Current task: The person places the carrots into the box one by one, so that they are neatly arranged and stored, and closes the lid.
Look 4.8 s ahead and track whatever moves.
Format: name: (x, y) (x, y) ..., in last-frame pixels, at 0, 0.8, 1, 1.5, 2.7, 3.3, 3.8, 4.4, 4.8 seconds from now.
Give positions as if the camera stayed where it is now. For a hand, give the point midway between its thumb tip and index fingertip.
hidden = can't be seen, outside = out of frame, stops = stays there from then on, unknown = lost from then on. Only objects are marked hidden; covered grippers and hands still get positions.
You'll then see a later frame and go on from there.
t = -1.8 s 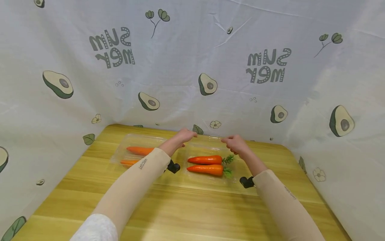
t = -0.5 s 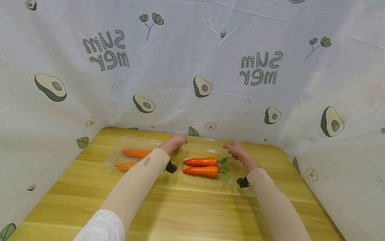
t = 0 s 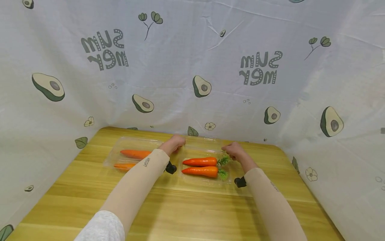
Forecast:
left hand: (191, 143) (189, 142) (189, 141) (189, 140) (191, 137) (191, 136) (191, 134) (190, 137) (190, 139)
right hand: (229, 150) (230, 149) (230, 148) (231, 148) (235, 144) (237, 144) (238, 146) (242, 148) (243, 150)

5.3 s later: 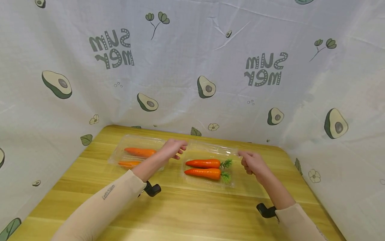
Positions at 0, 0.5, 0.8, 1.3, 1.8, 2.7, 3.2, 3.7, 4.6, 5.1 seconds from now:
left hand: (194, 145) (193, 148) (194, 152) (194, 160) (191, 161) (192, 174) stops
right hand: (245, 155) (243, 156) (243, 158) (242, 162) (241, 165) (241, 171) (241, 180) (240, 181) (236, 182) (235, 182)

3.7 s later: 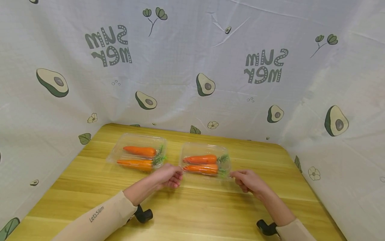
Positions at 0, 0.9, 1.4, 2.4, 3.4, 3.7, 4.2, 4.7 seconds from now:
right hand: (239, 179) (236, 181) (235, 180) (234, 180) (234, 180) (235, 180) (232, 180) (230, 177)

